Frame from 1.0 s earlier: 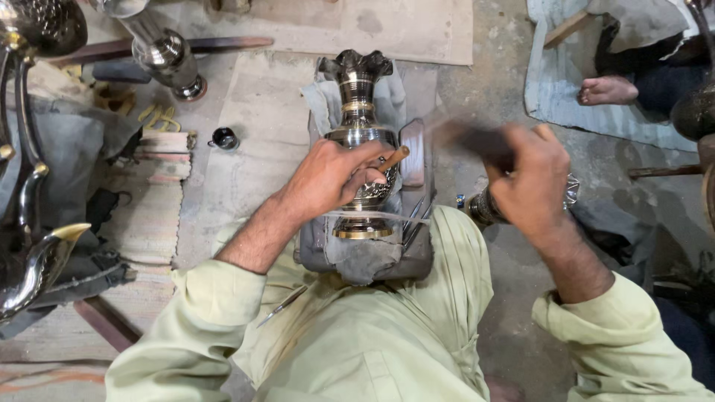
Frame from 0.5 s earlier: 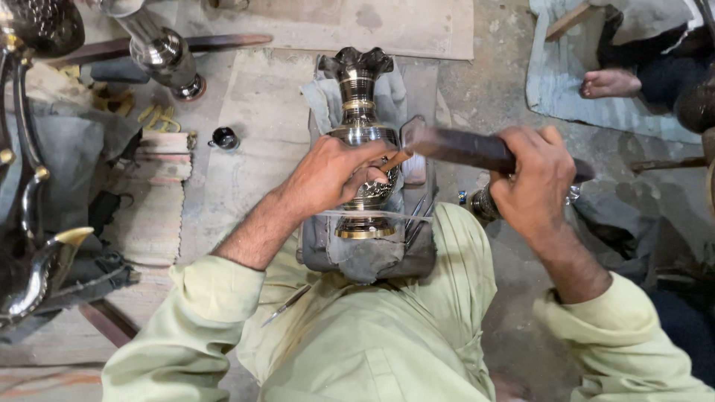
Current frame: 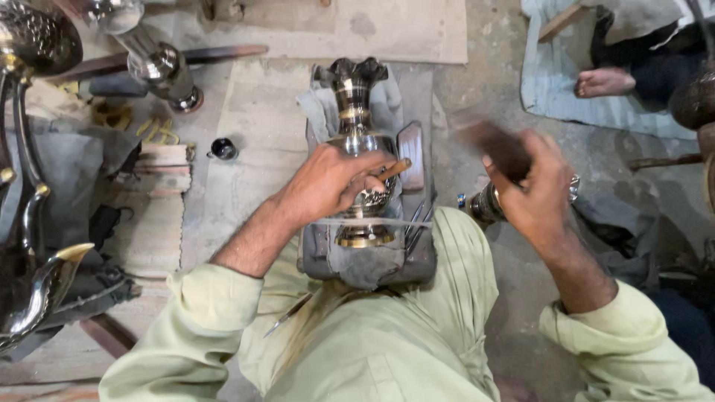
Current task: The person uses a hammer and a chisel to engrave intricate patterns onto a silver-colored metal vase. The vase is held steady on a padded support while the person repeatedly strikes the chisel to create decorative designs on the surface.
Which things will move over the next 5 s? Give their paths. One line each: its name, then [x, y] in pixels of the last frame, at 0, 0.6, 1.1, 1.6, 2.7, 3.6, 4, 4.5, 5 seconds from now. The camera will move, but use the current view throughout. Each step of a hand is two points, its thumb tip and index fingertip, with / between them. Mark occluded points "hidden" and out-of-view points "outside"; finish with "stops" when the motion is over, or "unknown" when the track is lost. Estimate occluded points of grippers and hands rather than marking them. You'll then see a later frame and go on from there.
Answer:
dark wooden hammer stick: [508, 156] [473, 198] [482, 217] [470, 214] [469, 223] [461, 198] [480, 162] [502, 144] [493, 178]
small orange-handled chisel: [388, 173] [375, 144] [402, 181] [400, 182] [403, 190] [398, 161] [396, 159] [394, 163] [372, 169]
left hand: [368, 181]/[392, 158] [370, 169]/[382, 136] [390, 193]/[405, 168] [393, 195]/[406, 170] [384, 197]/[410, 179] [395, 180]/[397, 152] [392, 179]/[393, 153] [394, 179]/[396, 150] [377, 191]/[376, 157]
right hand: [497, 166]/[508, 149] [455, 228]/[466, 210] [450, 239]/[481, 212] [456, 237]/[483, 204] [466, 239]/[493, 206] [445, 213]/[457, 201] [479, 177]/[486, 146] [480, 176]/[493, 153] [461, 201]/[468, 182]

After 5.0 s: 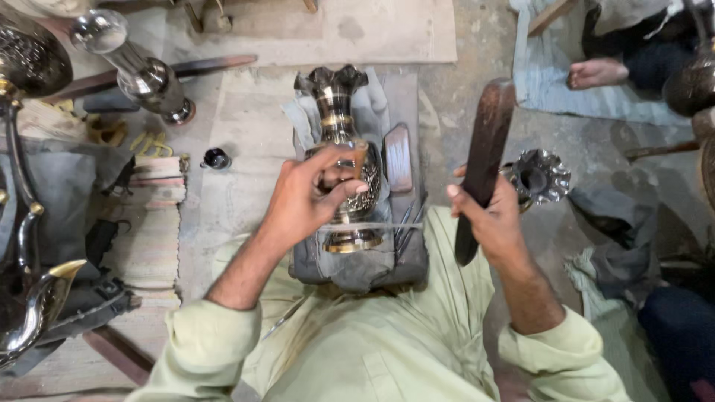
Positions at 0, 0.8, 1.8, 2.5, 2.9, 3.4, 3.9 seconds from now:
dark wooden hammer stick: [483, 168] [419, 241] [428, 251] [424, 251] [424, 248] [422, 248] [425, 254]
small orange-handled chisel: [357, 163] [404, 257] [412, 270] [409, 271] [408, 268] [406, 267] [407, 273]
left hand: [363, 185]/[360, 151] [359, 302]/[359, 293] [351, 292]/[357, 281] [386, 282]/[393, 272] [390, 285]/[398, 276] [393, 285]/[401, 275] [387, 338]/[387, 329]
right hand: [451, 193]/[457, 174] [399, 244]/[401, 247] [406, 253]/[411, 265] [403, 251]/[408, 262] [403, 250]/[407, 260] [400, 251]/[405, 260] [400, 259]/[406, 269]

